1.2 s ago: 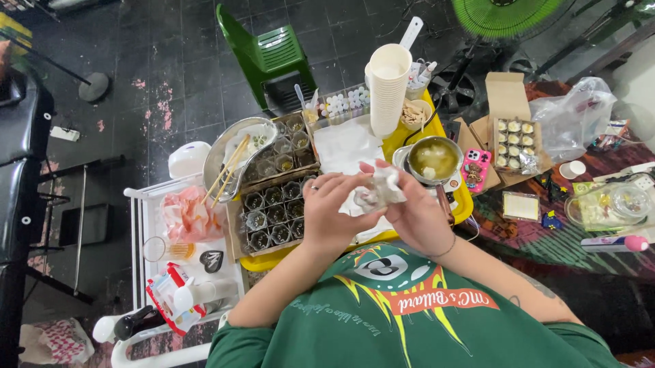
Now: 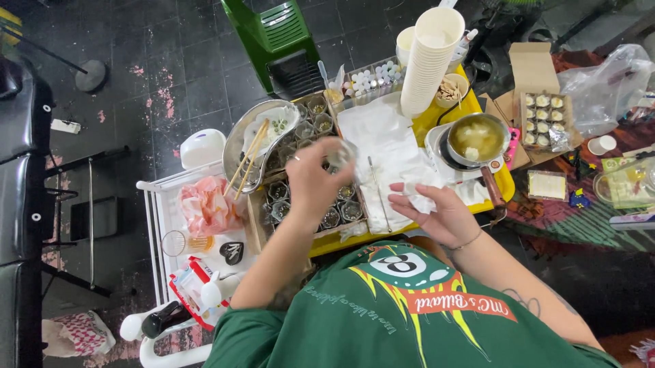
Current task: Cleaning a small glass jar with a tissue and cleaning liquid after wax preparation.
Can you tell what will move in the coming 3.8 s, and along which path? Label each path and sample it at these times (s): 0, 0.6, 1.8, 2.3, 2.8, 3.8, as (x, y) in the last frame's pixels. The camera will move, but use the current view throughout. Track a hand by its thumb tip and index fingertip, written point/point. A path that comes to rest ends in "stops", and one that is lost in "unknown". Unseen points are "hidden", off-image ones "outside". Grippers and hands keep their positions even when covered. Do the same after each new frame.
small glass jar: (340, 157) (324, 136) stops
left hand: (353, 166)/(338, 145) (336, 142)/(316, 136) (307, 151)/(289, 140) (309, 151)/(292, 140) (303, 148)/(294, 139) (312, 157)/(295, 132)
right hand: (422, 186)/(403, 181) (424, 189)/(414, 191) (424, 198)/(420, 187) stops

